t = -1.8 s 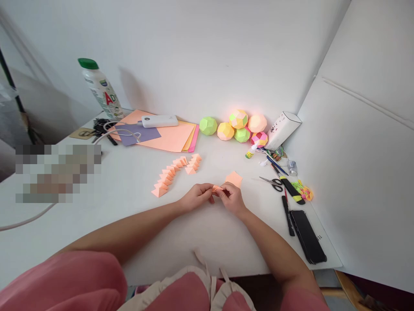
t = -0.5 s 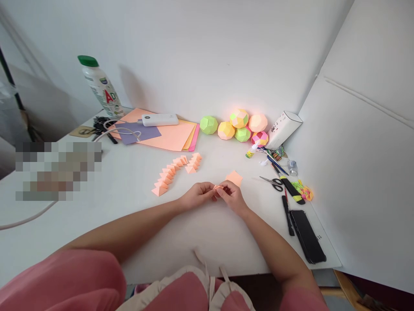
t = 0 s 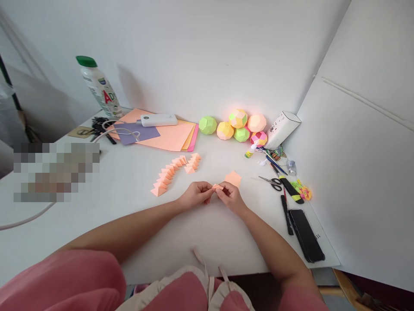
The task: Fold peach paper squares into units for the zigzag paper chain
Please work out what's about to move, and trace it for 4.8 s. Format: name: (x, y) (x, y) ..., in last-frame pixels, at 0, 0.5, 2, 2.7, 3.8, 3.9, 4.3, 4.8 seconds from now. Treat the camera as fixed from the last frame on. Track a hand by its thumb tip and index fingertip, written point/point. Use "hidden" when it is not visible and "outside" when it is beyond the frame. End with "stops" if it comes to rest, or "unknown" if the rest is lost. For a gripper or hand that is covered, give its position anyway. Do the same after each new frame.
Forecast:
left hand: (216, 190)/(212, 197) (216, 188)/(211, 195) (215, 184)/(216, 191) (215, 192)/(220, 190) (210, 192)/(217, 182) (210, 192)/(217, 182) (216, 189)/(215, 190) (214, 183)/(212, 189)

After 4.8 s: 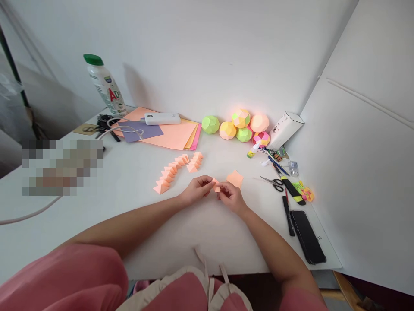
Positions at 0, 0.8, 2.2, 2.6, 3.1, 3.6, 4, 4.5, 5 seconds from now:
left hand: (216, 182)/(214, 188) (216, 188)/(220, 182) (214, 193)/(222, 182) (216, 192)/(222, 181) (214, 185)/(218, 181) (216, 183)/(215, 188) (215, 181)/(213, 186) (214, 183)/(215, 176) (218, 207)/(224, 211)
right hand: (220, 192)/(216, 188) (218, 192)/(216, 192) (221, 191)/(225, 194) (219, 192)/(220, 194) (222, 191)/(220, 184) (221, 187)/(218, 191) (221, 187)/(220, 186) (222, 184)/(221, 186) (224, 181)/(223, 182)

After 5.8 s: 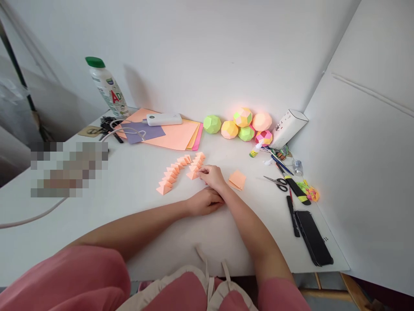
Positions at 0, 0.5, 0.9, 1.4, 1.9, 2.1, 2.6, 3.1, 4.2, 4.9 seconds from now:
peach paper square: (237, 180) (237, 180) (237, 180) (236, 180) (222, 186) stops
left hand: (222, 204)/(226, 209) (220, 206)/(228, 209) (222, 205)/(228, 209) (223, 201)/(227, 203) (217, 180)/(219, 176) (220, 187)/(222, 179) (221, 190)/(224, 185) (221, 187)/(223, 186) (221, 188)/(221, 188) (222, 187)/(219, 190)
right hand: (198, 174)/(198, 175) (195, 181)/(193, 183) (215, 176)/(211, 177) (239, 183)/(234, 185) (226, 192)/(219, 192) (223, 191)/(222, 193) (224, 189)/(224, 190) (222, 192)/(223, 193) (224, 188)/(226, 196) (224, 188)/(225, 196)

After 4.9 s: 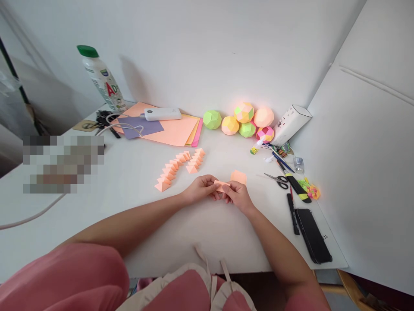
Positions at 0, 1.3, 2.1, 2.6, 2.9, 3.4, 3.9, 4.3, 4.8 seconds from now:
right hand: (224, 185)/(225, 193) (224, 186)/(224, 193) (229, 186)/(231, 189) (223, 189)/(223, 192) (227, 186)/(228, 190) (227, 187)/(221, 187) (227, 188)/(220, 186) (231, 189)/(220, 184) (221, 191)/(218, 192)

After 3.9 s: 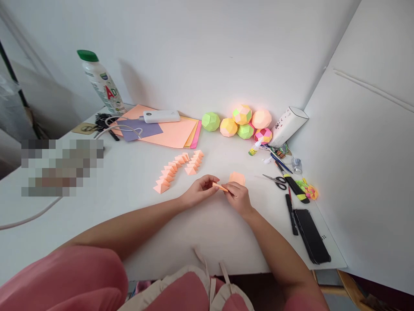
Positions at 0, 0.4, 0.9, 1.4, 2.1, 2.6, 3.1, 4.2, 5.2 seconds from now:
left hand: (218, 188)/(219, 182) (218, 187)/(219, 184) (218, 183)/(216, 188) (221, 189)/(219, 193) (220, 189)/(219, 193) (218, 186)/(220, 188) (219, 187)/(219, 190) (220, 190)/(213, 196) (219, 188)/(211, 193)
right hand: (226, 189)/(219, 188) (229, 190)/(219, 186) (220, 192)/(217, 194) (223, 188)/(221, 190) (223, 189)/(222, 190) (223, 187)/(222, 190) (224, 187)/(222, 193) (223, 187)/(220, 192) (233, 182)/(234, 185)

